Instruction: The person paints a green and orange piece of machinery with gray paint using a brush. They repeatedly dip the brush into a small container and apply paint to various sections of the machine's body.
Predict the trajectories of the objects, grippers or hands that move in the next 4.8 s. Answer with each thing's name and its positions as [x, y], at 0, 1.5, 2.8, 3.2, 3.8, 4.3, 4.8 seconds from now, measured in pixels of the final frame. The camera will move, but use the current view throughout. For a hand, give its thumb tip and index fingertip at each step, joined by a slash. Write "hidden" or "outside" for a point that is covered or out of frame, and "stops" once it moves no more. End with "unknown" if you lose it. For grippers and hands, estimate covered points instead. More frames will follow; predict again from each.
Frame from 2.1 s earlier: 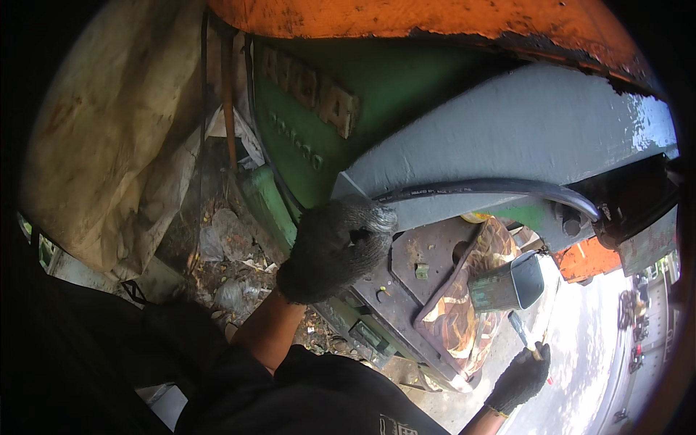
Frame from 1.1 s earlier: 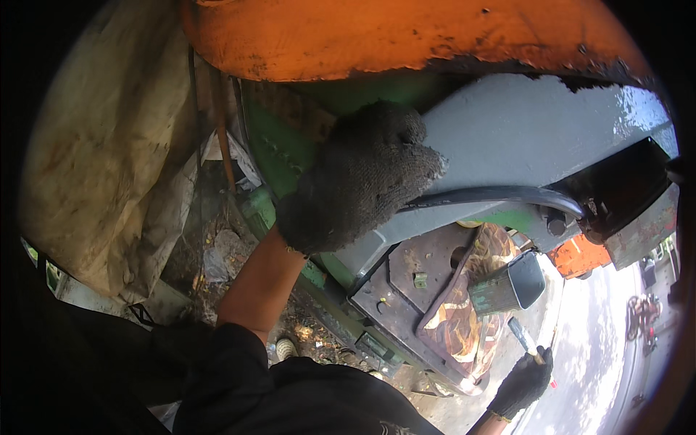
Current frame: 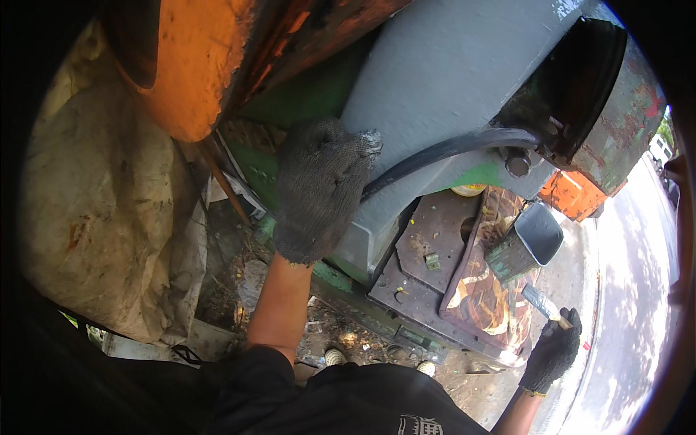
paintbrush with red-tipped wooden handle: [552, 313] [553, 308] [558, 313] [559, 329] [551, 297] [554, 306] [564, 312]
left hand: [368, 160]/[368, 144] [376, 164]/[378, 148] [454, 296]/[452, 289] [456, 276]/[463, 266] [357, 209]/[362, 188] [338, 200]/[329, 197] [447, 353]/[449, 346]
right hand: [559, 324]/[571, 311] [558, 318]/[565, 307] [570, 323]/[574, 310] [570, 336]/[573, 326] [556, 309]/[561, 297] [563, 317]/[569, 303] [577, 326]/[579, 311]

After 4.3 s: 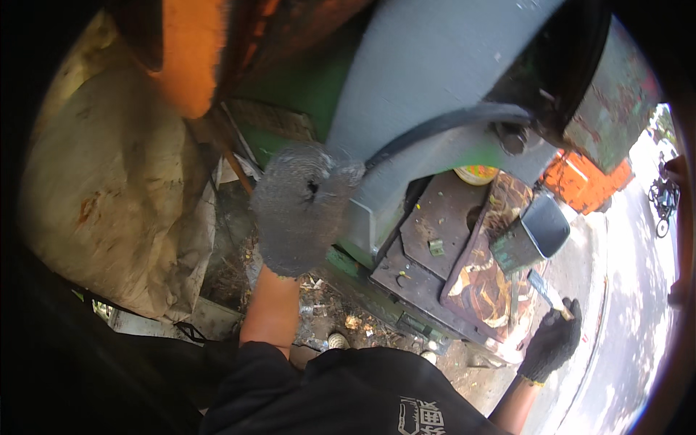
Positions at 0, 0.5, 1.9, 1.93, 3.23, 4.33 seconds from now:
paintbrush with red-tipped wooden handle: [557, 302] [566, 310] [572, 325] [572, 325] [555, 309] [553, 306]
flat metal scraper blade: [513, 306] [513, 306] [448, 302] [434, 296] [356, 154] [341, 187]
left hand: [337, 176]/[329, 173] [444, 340]/[447, 333] [427, 325]/[442, 304] [405, 319]/[418, 302] [294, 227]/[302, 193] [304, 253]/[307, 225]
right hand: [565, 314]/[572, 301] [578, 325]/[582, 310] [576, 333]/[579, 325] [575, 332]/[579, 325] [555, 319]/[566, 308] [558, 317]/[567, 303]

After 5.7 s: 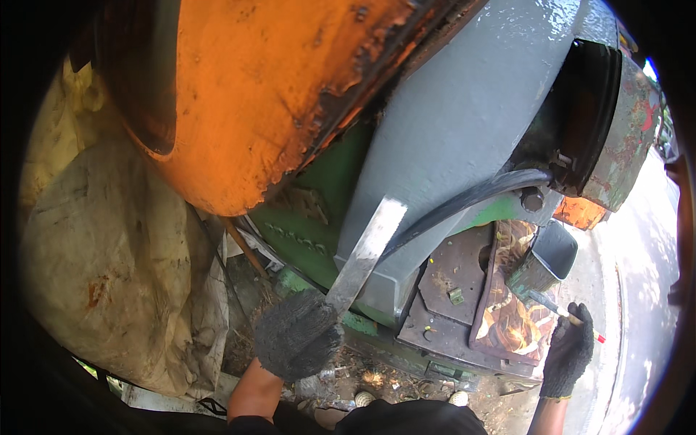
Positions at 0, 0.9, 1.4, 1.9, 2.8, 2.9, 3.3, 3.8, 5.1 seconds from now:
flat metal scraper blade: [364, 257] [365, 258] [368, 250] [375, 247] [364, 222] [367, 219] [357, 251] [366, 253] [401, 242]
left hand: [331, 327]/[334, 304] [333, 333]/[338, 319] [332, 329]/[330, 297] [340, 329]/[343, 297] [315, 301]/[321, 278] [323, 296]/[326, 274] [329, 316]/[329, 296] [337, 328]/[341, 309] [336, 321]/[348, 299]
right hand: [582, 320]/[582, 304] [570, 324]/[580, 307] [577, 324]/[584, 306] [582, 326]/[583, 311] [573, 322]/[583, 305] [573, 324]/[582, 308] [580, 324]/[584, 309] [579, 326]/[582, 312] [567, 324]/[577, 304]

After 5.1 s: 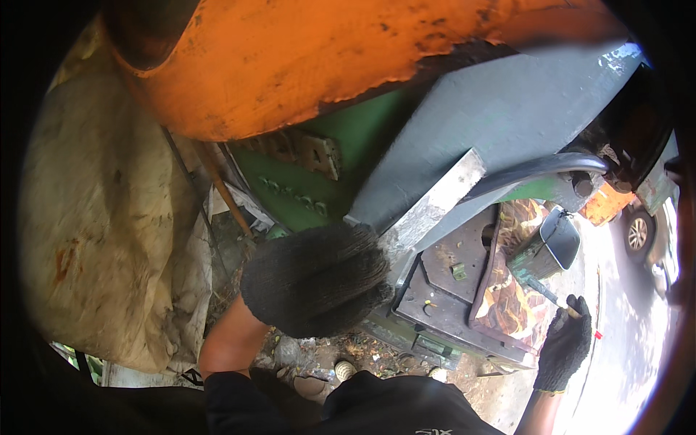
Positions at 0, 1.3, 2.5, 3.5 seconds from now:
flat metal scraper blade: [432, 207] [414, 226] [378, 241] [402, 218]
left hand: [348, 293]/[368, 268] [346, 310]/[366, 304] [335, 312]/[348, 301] [353, 307]/[354, 284]

